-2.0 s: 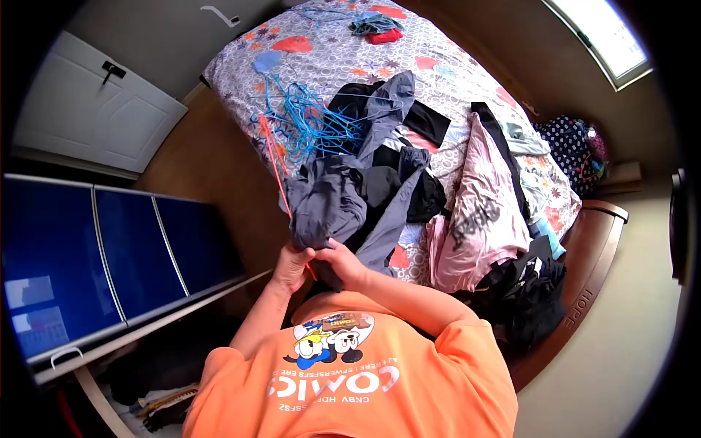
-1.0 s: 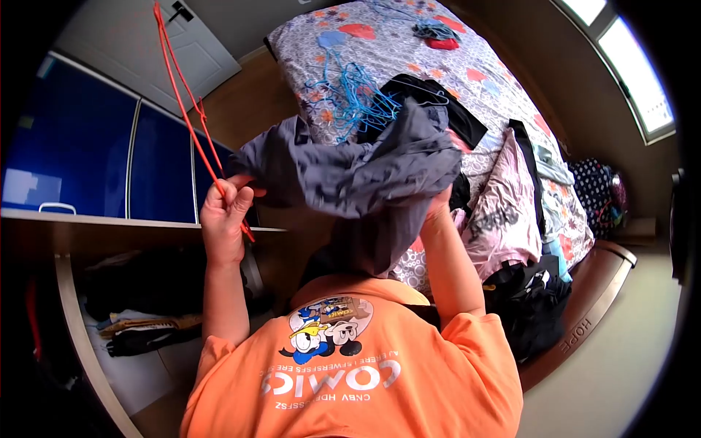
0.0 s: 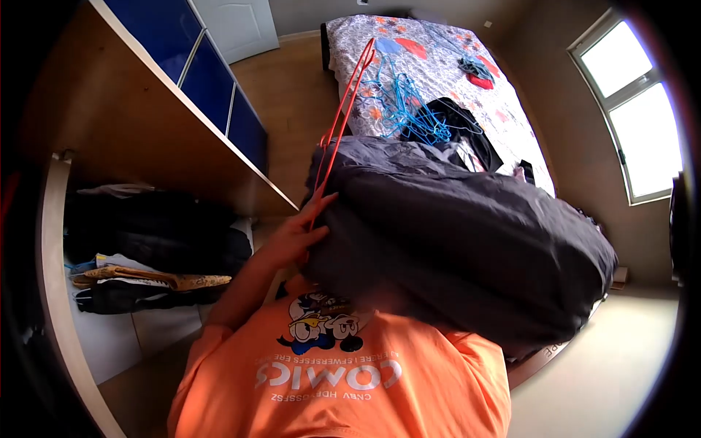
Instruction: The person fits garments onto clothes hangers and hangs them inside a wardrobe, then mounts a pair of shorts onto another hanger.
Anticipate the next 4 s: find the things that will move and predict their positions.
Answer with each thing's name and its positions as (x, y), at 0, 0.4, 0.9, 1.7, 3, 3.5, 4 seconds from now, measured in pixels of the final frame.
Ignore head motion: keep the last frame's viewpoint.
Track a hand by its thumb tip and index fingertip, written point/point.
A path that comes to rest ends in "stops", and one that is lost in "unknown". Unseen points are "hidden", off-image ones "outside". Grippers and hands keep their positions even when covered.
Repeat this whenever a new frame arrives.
gray jacket: (449, 241) (455, 289) (409, 194) (429, 170) (416, 151) (418, 155) (389, 147)
red clothes hanger: (337, 131) (349, 157) (313, 144) (261, 29) (368, 53) (340, 48) (312, 23)
left hand: (328, 230)/(333, 195) (337, 229)/(346, 216) (296, 190)/(310, 202) (338, 42)/(356, 41) (416, 81)/(426, 50) (378, 76)/(381, 43) (366, 48)/(358, 10)
right hand: (542, 211)/(519, 175) (585, 243)/(578, 197) (517, 156)/(508, 139) (495, 153)/(464, 140) (409, 186)/(410, 172) (485, 177)/(456, 164) (467, 211)/(466, 204)

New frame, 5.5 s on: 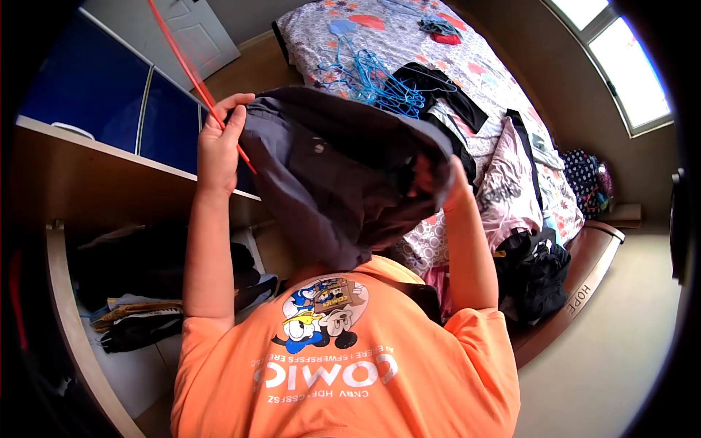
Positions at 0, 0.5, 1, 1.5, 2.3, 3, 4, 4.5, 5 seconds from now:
gray jacket: (345, 170) (377, 187) (365, 130) (373, 124) (306, 176) (300, 180) (374, 174) (376, 195) (382, 194)
red clothes hanger: (197, 82) (333, 88) (332, 238) (263, 112) (283, 64) (234, 56) (229, 77) (240, 104) (224, 122)
left hand: (241, 105)/(249, 96) (328, 181)/(337, 151) (352, 212)/(361, 190) (266, 141)/(283, 129) (267, 76)/(287, 74) (231, 72)/(247, 63) (261, 83)/(275, 67) (270, 133)/(277, 103) (258, 160)/(262, 127)
right hand: (431, 156)/(417, 158) (376, 121)/(369, 120) outside outside (344, 233)/(360, 227) (349, 237)/(349, 231) (439, 146)/(426, 138) (379, 255)/(366, 253) (435, 216)/(420, 205)

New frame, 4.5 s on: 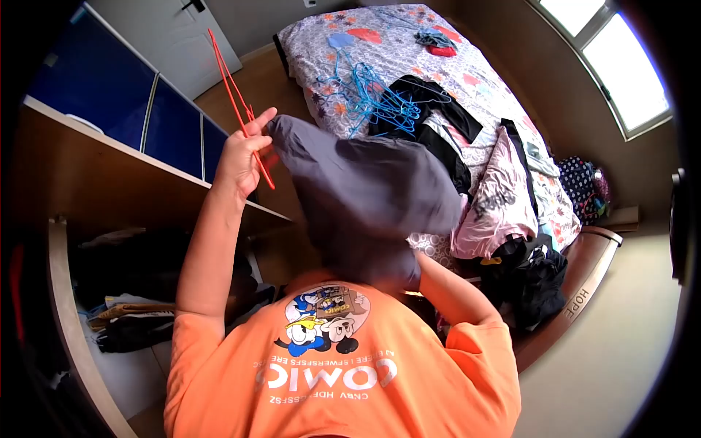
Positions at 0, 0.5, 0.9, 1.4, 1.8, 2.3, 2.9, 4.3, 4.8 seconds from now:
gray jacket: (367, 197) (372, 195) (365, 210) (364, 202) (370, 210) (354, 200) (352, 199) (276, 197) (303, 204)
red clothes hanger: (241, 109) (226, 124) (238, 126) (352, 163) (388, 197) (401, 170) (389, 141) (357, 196) (352, 193)
left hand: (268, 137)/(275, 109) (256, 160)/(260, 130) (288, 185)/(285, 153) (322, 244)/(316, 229) (297, 213)/(295, 203) (277, 189)/(284, 171) (296, 199)/(308, 191) (215, 193)/(230, 171) (296, 203)/(291, 185)
right hand: (371, 258)/(359, 256) (427, 219)/(411, 208) (396, 257)/(384, 199) (377, 191)/(367, 189) (418, 173)/(395, 179) (413, 195)/(407, 176) (383, 194)/(386, 176) (399, 199)/(401, 197) (329, 192)/(332, 184)

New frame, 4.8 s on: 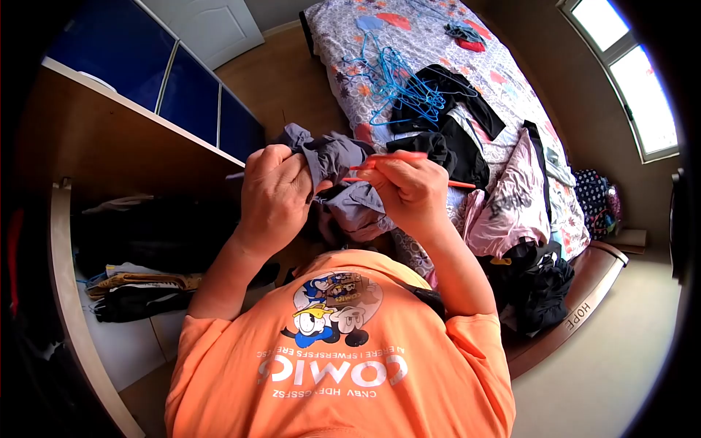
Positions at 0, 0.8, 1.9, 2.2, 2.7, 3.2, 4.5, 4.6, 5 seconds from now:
gray jacket: (334, 181) (329, 182) (322, 170) (331, 167) (343, 159) (327, 173) (335, 184) (338, 182) (342, 178)
red clothes hanger: (389, 175) (338, 132) (306, 166) (315, 167) (315, 190) (333, 156) (362, 185) (364, 184) (357, 184)
left hand: (326, 180)/(323, 160) (284, 159)/(283, 144) (240, 186)/(243, 171) (248, 190)/(252, 179) (259, 203)/(262, 193) (270, 173)/(267, 149) (280, 193)/(277, 187) (282, 195)/(280, 189) (274, 203)/(275, 195)
right hand: (364, 171)/(369, 163) (396, 195)/(404, 190) (448, 162)/(446, 148) (446, 150)/(446, 138) (433, 161)/(441, 153) (410, 165)/(405, 148) (405, 170)/(405, 164) (427, 157)/(429, 153) (429, 153)/(435, 130)

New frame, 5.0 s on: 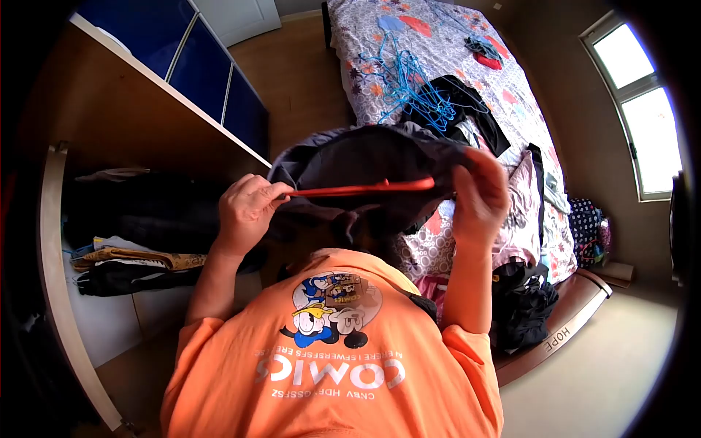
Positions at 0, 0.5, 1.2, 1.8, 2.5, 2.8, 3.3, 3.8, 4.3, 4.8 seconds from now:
gray jacket: (361, 181) (356, 198) (361, 191) (344, 188) (330, 170) (307, 164) (301, 163) (300, 170) (318, 182) (316, 162)
red clothes hanger: (372, 188) (351, 178) (333, 170) (357, 170) (355, 147) (326, 157) (331, 158) (328, 148) (329, 167) (351, 179)
left hand: (284, 195)/(287, 188) (265, 190)/(266, 182) (254, 185)/(251, 176) (266, 183)/(262, 172) (298, 203)/(292, 191) (315, 181)/(315, 179) (314, 180)/(315, 179) (322, 207)/(308, 203) (262, 172)/(267, 178) (279, 217)/(281, 187)
right hand: (451, 170)/(461, 149) (444, 173)/(443, 168) (470, 190)/(474, 183) (416, 191)/(426, 182) (405, 174)/(413, 164) (386, 182)/(395, 169) (385, 180)/(392, 168) (382, 167)/(390, 156) (392, 164)/(394, 148) (407, 179)/(411, 164)

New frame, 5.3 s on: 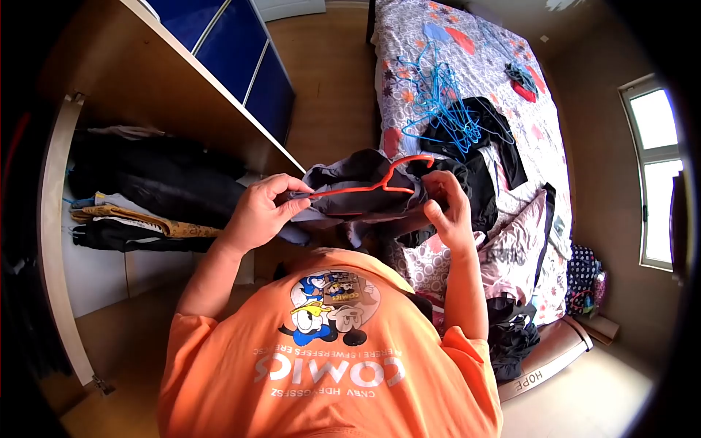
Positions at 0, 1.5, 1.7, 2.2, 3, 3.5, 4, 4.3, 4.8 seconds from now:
gray jacket: (356, 203) (369, 156) (358, 157) (330, 171) (311, 125) (316, 123) (298, 161) (297, 172) (291, 183)
red clothes hanger: (375, 191) (377, 131) (345, 129) (316, 126) (280, 95) (332, 84) (330, 139) (321, 144) (297, 163)
left hand: (309, 205)/(305, 195) (297, 185)/(292, 186) (282, 168)/(274, 172) (262, 150)/(244, 159) (227, 130)/(216, 127) (251, 142)/(199, 103) (190, 143)/(192, 133) (223, 164)/(222, 147) (213, 195)/(213, 184)
right hand: (420, 201)/(425, 186) (351, 159)/(359, 158) (344, 182)/(352, 179) (337, 207)/(341, 202) (398, 110)/(430, 63) (426, 112)/(440, 111) (408, 146)/(421, 140) (393, 157)/(406, 144) (386, 165)/(392, 152)

